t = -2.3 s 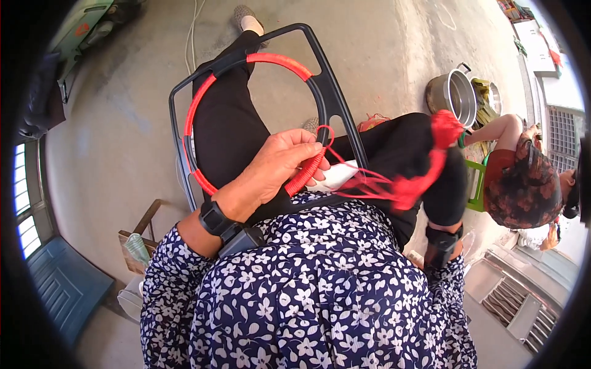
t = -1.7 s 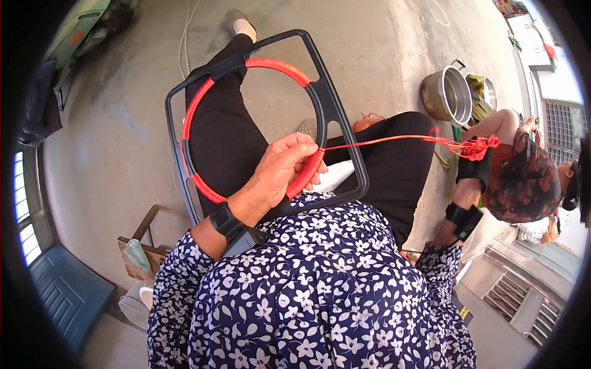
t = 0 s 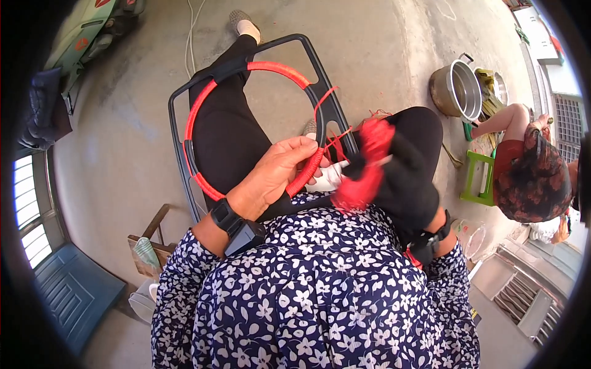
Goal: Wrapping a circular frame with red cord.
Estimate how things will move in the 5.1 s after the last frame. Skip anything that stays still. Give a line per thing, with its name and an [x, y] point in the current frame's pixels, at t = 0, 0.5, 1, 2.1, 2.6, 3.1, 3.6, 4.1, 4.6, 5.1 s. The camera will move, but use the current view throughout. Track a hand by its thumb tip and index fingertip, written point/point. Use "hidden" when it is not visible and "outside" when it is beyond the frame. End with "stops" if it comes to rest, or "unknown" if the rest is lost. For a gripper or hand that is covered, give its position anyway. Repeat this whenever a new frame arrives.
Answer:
black frame with red-wrapped ring: [260, 132] [262, 131] [262, 130] [259, 131] [261, 132] [256, 132] [264, 144] [257, 132] [264, 132] [262, 133]
bundle of red cord: [369, 164] [482, 181] [435, 117] [326, 165] [484, 179] [405, 106] [331, 152] [315, 171] [441, 167] [464, 159]
left hand: [312, 143]/[320, 151] [313, 143]/[320, 154] [316, 143]/[318, 148] [318, 140]/[323, 149] [316, 145]/[323, 154] [314, 144]/[317, 149] [337, 160]/[329, 157] [317, 142]/[322, 148] stops
right hand: [381, 170]/[373, 151] [476, 196]/[471, 185] [443, 122]/[440, 107] [342, 176]/[338, 154] [490, 175]/[481, 164] [412, 105]/[412, 84] [328, 142]/[317, 137] [341, 171]/[329, 153] [445, 168]/[432, 154] [470, 152]/[461, 149]

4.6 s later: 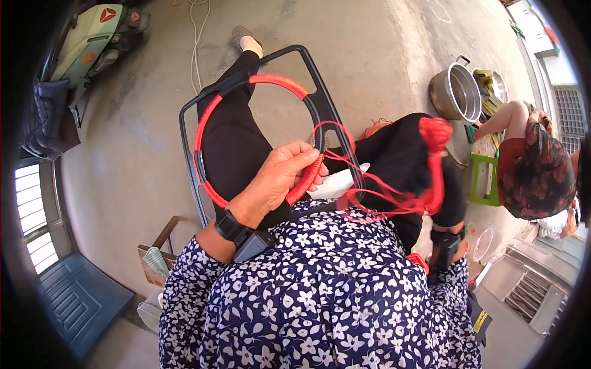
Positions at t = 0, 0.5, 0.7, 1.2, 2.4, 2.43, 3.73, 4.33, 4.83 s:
bundle of red cord: [435, 164] [460, 156] [405, 106] [310, 135] [459, 143] [454, 136] [459, 172] [434, 124] [311, 150]
left hand: [315, 149]/[319, 159] [314, 150]/[319, 156] [317, 155]/[321, 160] [320, 162]/[321, 160] [315, 151]/[321, 156] [316, 152]/[321, 157] [318, 156]/[325, 163] [319, 157]/[323, 162] [323, 162]/[321, 160]
right hand: [438, 165]/[425, 152] [466, 148]/[456, 146] [408, 115]/[407, 93] [325, 142]/[307, 124] [464, 142]/[456, 128] [455, 134]/[452, 117] [435, 175]/[440, 148] [439, 115]/[432, 103] [317, 146]/[302, 132]

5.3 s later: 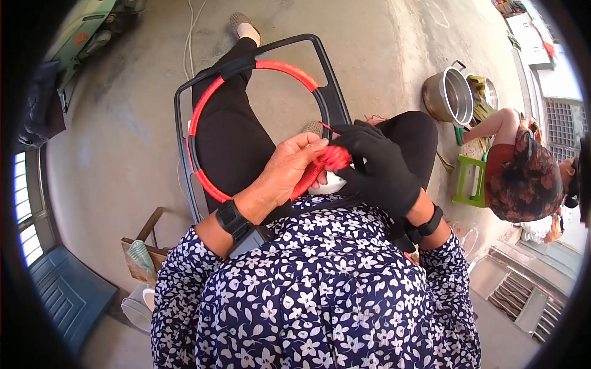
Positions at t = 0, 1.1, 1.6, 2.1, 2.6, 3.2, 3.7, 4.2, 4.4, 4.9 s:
bundle of red cord: [333, 159] [321, 95] [328, 163] [426, 144] [463, 167] [308, 104] [326, 162] [332, 163] [445, 165] [474, 171]
left hand: [320, 140]/[326, 151] [320, 151]/[322, 152] [321, 149]/[323, 149] [321, 145]/[330, 155] [320, 146]/[327, 153] [323, 155]/[322, 154] [322, 151]/[328, 149] [318, 143]/[324, 149] [319, 145]/[328, 153] [317, 136]/[323, 145]
right hand: [346, 171]/[339, 148] [348, 112]/[337, 86] [342, 149]/[332, 128] [418, 150]/[419, 128] [470, 169]/[461, 155] [341, 120]/[330, 99] [343, 158]/[332, 136] [344, 176]/[341, 154] [418, 169]/[433, 147] [478, 164]/[477, 158]

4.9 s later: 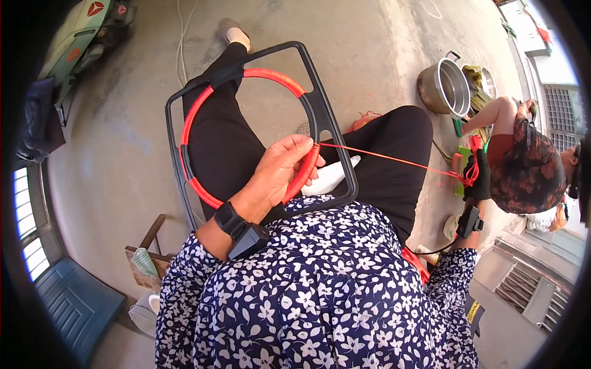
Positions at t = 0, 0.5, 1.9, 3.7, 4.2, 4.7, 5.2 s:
bundle of red cord: [473, 163] [309, 103] [466, 157] [463, 159] [421, 112] [300, 142] [322, 156]
left hand: [306, 138]/[313, 146] [310, 150]/[312, 149] [310, 145]/[318, 152] [308, 141]/[315, 149] [310, 140]/[313, 144] [309, 149]/[307, 143] [311, 142]/[320, 145]
right hand: [476, 156]/[476, 150] [335, 118]/[323, 92] [446, 168]/[444, 151] [471, 162]/[458, 142] [426, 115]/[428, 98] [302, 134]/[291, 127] [339, 168]/[328, 154]

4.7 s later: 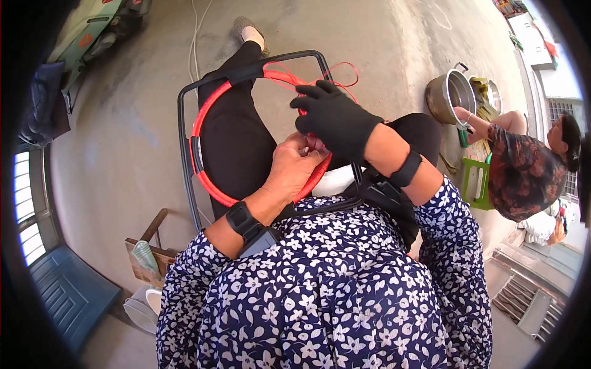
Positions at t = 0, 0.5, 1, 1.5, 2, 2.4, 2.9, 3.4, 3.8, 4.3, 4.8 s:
bundle of red cord: [315, 143] [337, 158] [458, 176] [451, 142] [318, 149] [337, 154] [391, 160] [441, 136] [319, 135] [330, 155] [456, 169]
left hand: [324, 151]/[322, 144] [326, 143]/[335, 147] [325, 144]/[332, 151] [323, 141]/[327, 148] [323, 146]/[323, 143] [326, 143]/[329, 147] [324, 144]/[331, 151] [322, 142]/[327, 147] [325, 147]/[324, 149] [323, 144]/[327, 147] [320, 148]/[324, 155]
right hand: [318, 135]/[307, 127] [353, 170]/[343, 156] [455, 158]/[440, 145] [460, 140]/[456, 127] [317, 134]/[302, 127] [357, 149]/[349, 130] [390, 157]/[388, 140] [455, 136]/[449, 124] [319, 121]/[307, 115] [345, 161]/[338, 141] [467, 153]/[455, 146]

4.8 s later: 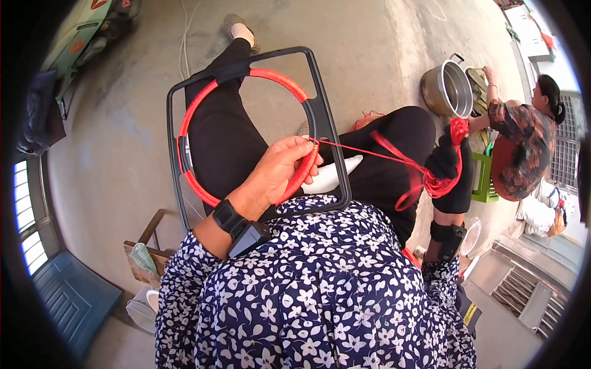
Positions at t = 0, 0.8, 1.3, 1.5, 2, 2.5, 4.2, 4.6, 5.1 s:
bundle of red cord: [452, 161] [287, 99] [317, 150] [315, 162] [463, 151] [455, 134] [300, 140] [314, 136] [314, 157]
left hand: [310, 143]/[314, 150] [310, 148]/[313, 147] [312, 143]/[317, 144] [308, 135]/[317, 141] [306, 137]/[313, 145] [305, 134]/[309, 138] [308, 138]/[308, 139] [308, 138]/[315, 140] [307, 134]/[313, 134]
right hand: [464, 145]/[451, 138] [313, 111]/[299, 96] [328, 131]/[317, 109] [332, 161]/[320, 145] [447, 168]/[451, 156] [465, 121]/[458, 122] [301, 125]/[292, 120] [330, 141]/[323, 122] [337, 168]/[323, 132]

